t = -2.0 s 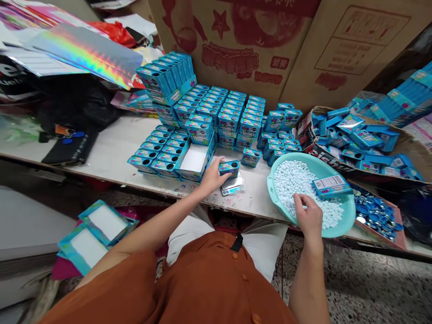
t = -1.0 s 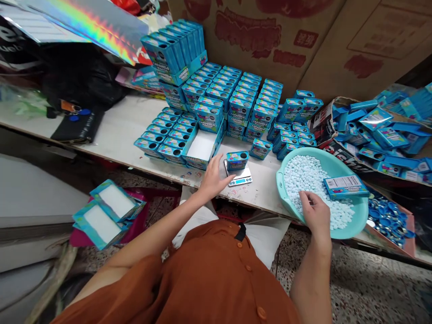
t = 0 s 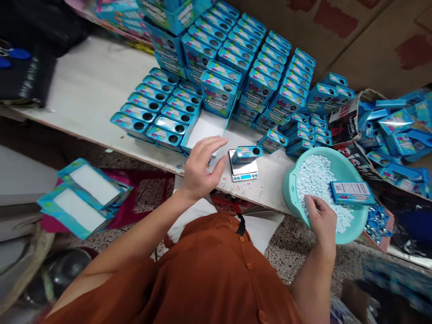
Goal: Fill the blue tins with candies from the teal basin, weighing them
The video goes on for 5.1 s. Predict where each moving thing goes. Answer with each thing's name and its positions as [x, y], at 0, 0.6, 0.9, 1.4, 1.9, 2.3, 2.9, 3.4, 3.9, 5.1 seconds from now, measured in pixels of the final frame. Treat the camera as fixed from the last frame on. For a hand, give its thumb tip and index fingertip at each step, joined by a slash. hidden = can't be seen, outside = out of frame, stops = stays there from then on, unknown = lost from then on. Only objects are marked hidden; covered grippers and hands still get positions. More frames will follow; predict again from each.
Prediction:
handful of white candies: hidden hidden hidden [327, 187] [269, 142] [266, 138] hidden hidden hidden hidden
left hand: [226, 158]/[229, 143] [239, 163]/[246, 149] [232, 181]/[237, 170] [220, 181]/[224, 177] [222, 181]/[226, 178] stops
right hand: [308, 198]/[305, 198] [297, 193]/[297, 191] [297, 192]/[297, 201] [335, 173]/[333, 183] [281, 124]/[277, 134] [279, 117]/[271, 133] [289, 117]/[281, 134] [296, 119]/[289, 136] [282, 121]/[275, 135] [279, 119]/[272, 137]

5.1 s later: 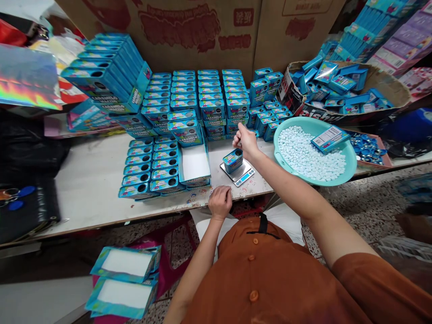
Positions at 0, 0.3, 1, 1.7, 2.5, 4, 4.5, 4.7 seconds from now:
left hand: [229, 192]/[231, 188] [229, 192]/[231, 188] [230, 192]/[232, 188] [236, 174]/[221, 161] [234, 167]/[218, 155] [233, 174]/[220, 163] [231, 185]/[225, 174] [230, 186]/[226, 176]
right hand: [238, 121]/[241, 135] [240, 120]/[242, 136] [280, 111]/[282, 131] [302, 155]/[307, 166] [307, 160]/[303, 159] [289, 158]/[287, 157] [290, 160]/[289, 159] [290, 160]/[291, 160]

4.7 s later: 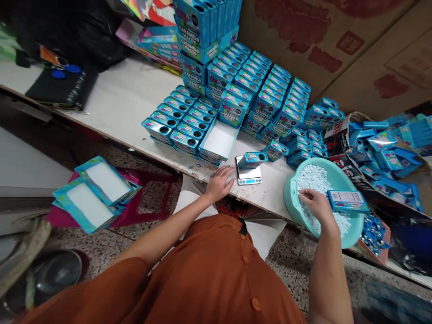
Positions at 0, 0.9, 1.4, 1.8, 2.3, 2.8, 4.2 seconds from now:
small blue candy tin: [253, 160] [253, 160] [253, 160] [253, 160] [255, 161] [246, 153] [156, 129]
left hand: [234, 180]/[236, 169] [234, 180]/[237, 170] [245, 183]/[247, 166] [263, 169]/[259, 143] [267, 167]/[273, 144] [255, 161]/[261, 147] [169, 126]/[149, 102]
right hand: [299, 195]/[299, 195] [273, 158]/[273, 149] [303, 187]/[301, 181] [308, 197]/[304, 191] [309, 198]/[303, 194] [304, 199]/[299, 196] [301, 199]/[298, 198]

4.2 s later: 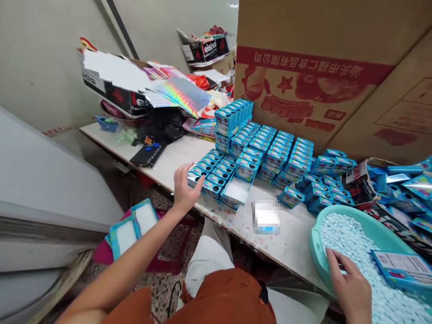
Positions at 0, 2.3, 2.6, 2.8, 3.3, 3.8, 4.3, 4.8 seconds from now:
blue display tray full of tins: [234, 117] [234, 115] [231, 116] [221, 122] [183, 155] [197, 157] [200, 154] [199, 154]
left hand: [204, 178]/[195, 164] [236, 129]/[215, 114] [234, 130]/[212, 116] [223, 138]/[202, 124] [189, 174]/[164, 161] [200, 176]/[178, 165] [206, 172]/[183, 161] [231, 207]/[219, 189]
right hand: [329, 254]/[328, 254] [359, 303]/[350, 288] [366, 317]/[356, 302] [369, 319]/[361, 308] [345, 272]/[342, 270] [348, 279]/[344, 277] [347, 276]/[343, 273] [348, 272]/[340, 268]

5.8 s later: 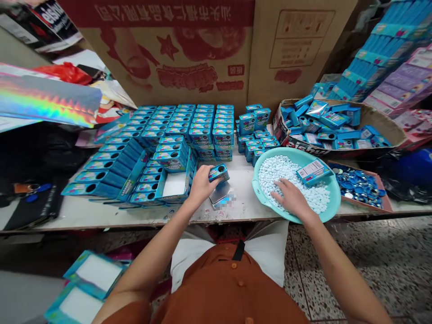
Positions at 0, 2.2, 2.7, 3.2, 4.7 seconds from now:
small blue candy tin: [218, 175] [211, 182] stops
handful of white candies: hidden hidden [246, 158] [214, 161] [259, 167]
left hand: [221, 177]/[217, 168] [209, 202]/[199, 189] [208, 203]/[200, 190] [207, 203]/[199, 191] [206, 204]/[202, 194]

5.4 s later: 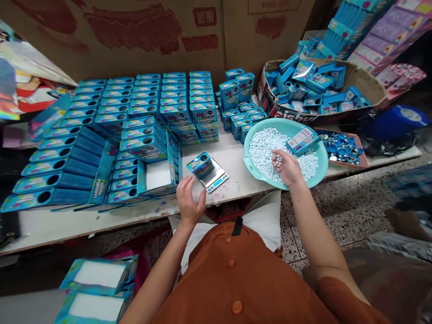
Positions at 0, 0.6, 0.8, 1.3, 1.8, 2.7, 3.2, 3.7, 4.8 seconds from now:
handful of white candies: [277, 161] [267, 155] [251, 153] [210, 147] [201, 146] hidden hidden hidden hidden
left hand: [204, 190]/[195, 177] [211, 172]/[199, 159] [213, 172]/[201, 157] [202, 192]/[192, 182] [198, 191]/[198, 186] [185, 209]/[177, 205] [196, 195]/[196, 192] [227, 210]/[227, 207] [206, 168]/[199, 160]
right hand: [277, 151]/[273, 152] [270, 145]/[265, 145] [253, 142]/[249, 142] [208, 138]/[204, 138] [197, 131]/[195, 139] [216, 128]/[215, 138] [273, 153]/[270, 155] [268, 166]/[267, 163] [269, 166]/[268, 165]

